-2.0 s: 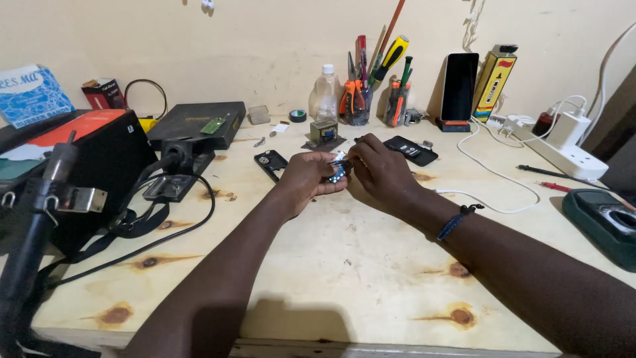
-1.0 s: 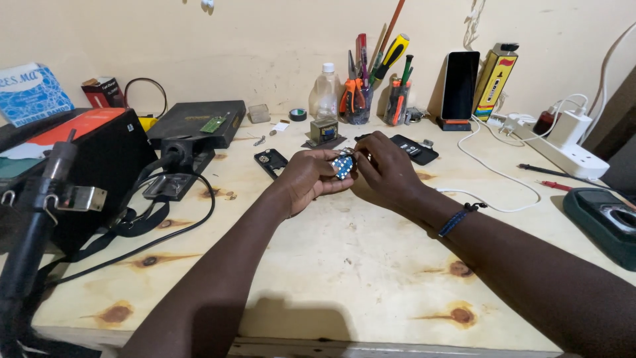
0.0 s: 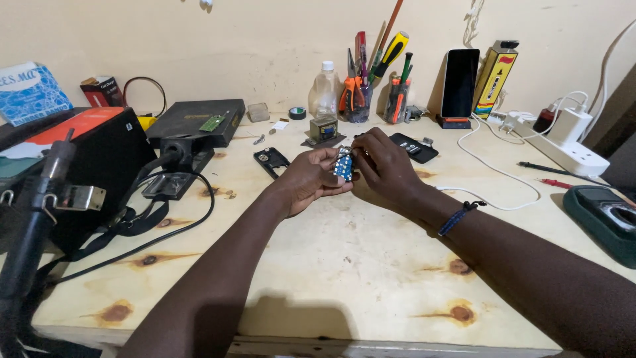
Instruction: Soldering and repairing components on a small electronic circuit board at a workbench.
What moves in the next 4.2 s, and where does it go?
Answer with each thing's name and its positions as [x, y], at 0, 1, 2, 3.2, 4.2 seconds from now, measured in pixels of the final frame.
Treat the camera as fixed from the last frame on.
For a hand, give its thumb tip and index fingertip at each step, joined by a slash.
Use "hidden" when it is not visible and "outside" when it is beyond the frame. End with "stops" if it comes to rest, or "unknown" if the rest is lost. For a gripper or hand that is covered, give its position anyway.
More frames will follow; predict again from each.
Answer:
small blue circuit board with white keypad film: [343, 165] [342, 166] [338, 167] [339, 179] [335, 175]
left hand: [345, 182]/[345, 153] [344, 181]/[347, 155] [337, 164]/[340, 155] [338, 163]/[334, 164] [329, 160]/[329, 165]
right hand: [355, 151]/[353, 148] [354, 151]/[349, 148] [363, 169]/[361, 156] [349, 160]/[346, 156] [336, 186]/[345, 174]

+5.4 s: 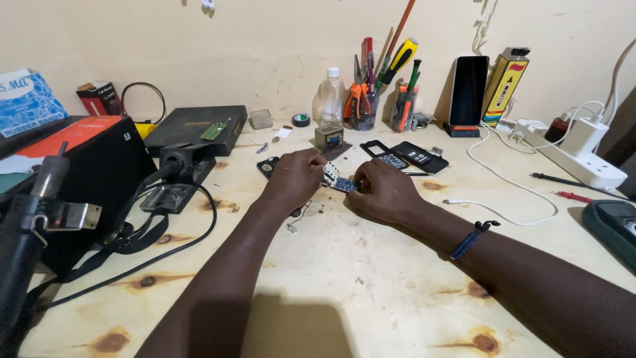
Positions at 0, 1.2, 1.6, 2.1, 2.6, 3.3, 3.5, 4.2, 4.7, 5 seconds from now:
left hand: [319, 166]/[325, 162] [319, 169]/[324, 165] [318, 167]/[323, 163] [320, 167]/[326, 163] [324, 170]/[337, 157] [333, 177]/[340, 174] [336, 177]/[340, 175] [334, 180]/[338, 176] [334, 186]/[340, 183] [335, 184]/[340, 181]
right hand: [349, 195]/[357, 181] [340, 186]/[342, 178] [341, 176]/[345, 179] [349, 175]/[348, 177] [359, 170]/[356, 170] [362, 169]/[358, 168] [362, 170]/[359, 168] [360, 171]/[356, 170] stops

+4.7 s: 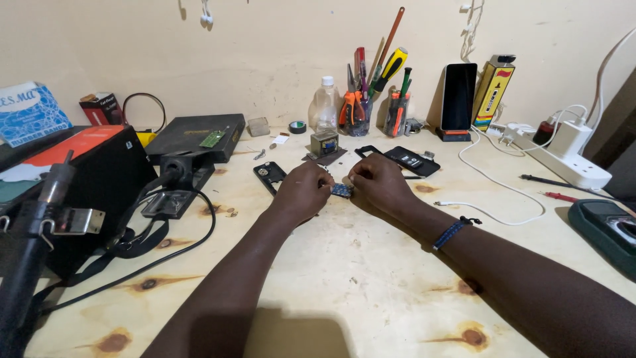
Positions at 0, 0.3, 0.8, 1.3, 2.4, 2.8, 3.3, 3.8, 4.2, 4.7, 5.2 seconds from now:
black corded soldering iron: [168, 176] [168, 176] [168, 176] [168, 176] [157, 177] [169, 108] [373, 114] [364, 123] [360, 126] stops
left hand: [329, 190]/[334, 187] [329, 188]/[334, 185] [326, 187]/[333, 186] [328, 185]/[333, 185] [333, 189]/[334, 191] [338, 192]/[337, 199] [327, 186]/[332, 187] [330, 190]/[334, 190] [330, 185]/[328, 196] [331, 184]/[325, 195] [330, 183]/[322, 199]
right hand: [353, 177]/[351, 177] [351, 179]/[348, 178] [351, 180]/[348, 179] [356, 177]/[355, 174] [180, 195]/[159, 172] [158, 107]/[156, 103] [369, 79]/[370, 94] [356, 121]/[358, 115] [350, 130]/[352, 121] [348, 135]/[348, 122] [350, 137]/[346, 123]

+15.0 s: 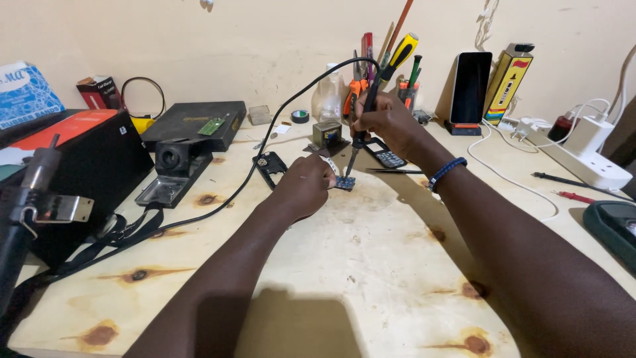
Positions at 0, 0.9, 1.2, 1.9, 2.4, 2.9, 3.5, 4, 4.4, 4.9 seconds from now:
small blue circuit board with white keypad film: [343, 183] [343, 183] [343, 183] [349, 182] [352, 181] [353, 186] [359, 187] [358, 187] stops
black corded soldering iron: [366, 115] [364, 116] [372, 99] [123, 148] [120, 163] [166, 165] stops
left hand: [331, 183]/[328, 186] [329, 181]/[327, 185] [331, 181]/[326, 191] [329, 185]/[327, 181] [343, 187]/[339, 185] [342, 184]/[341, 182] [343, 181]/[345, 191] [351, 181]/[351, 178] [341, 181]/[347, 179] [355, 175]/[343, 175]
right hand: [353, 127]/[353, 117] [353, 129]/[351, 118] [360, 106]/[364, 97] [147, 149]/[131, 132] [160, 177]/[127, 160] [292, 113]/[282, 98] [426, 127]/[431, 131] [421, 135]/[418, 129] [398, 134]/[407, 133] [373, 170]/[371, 161]

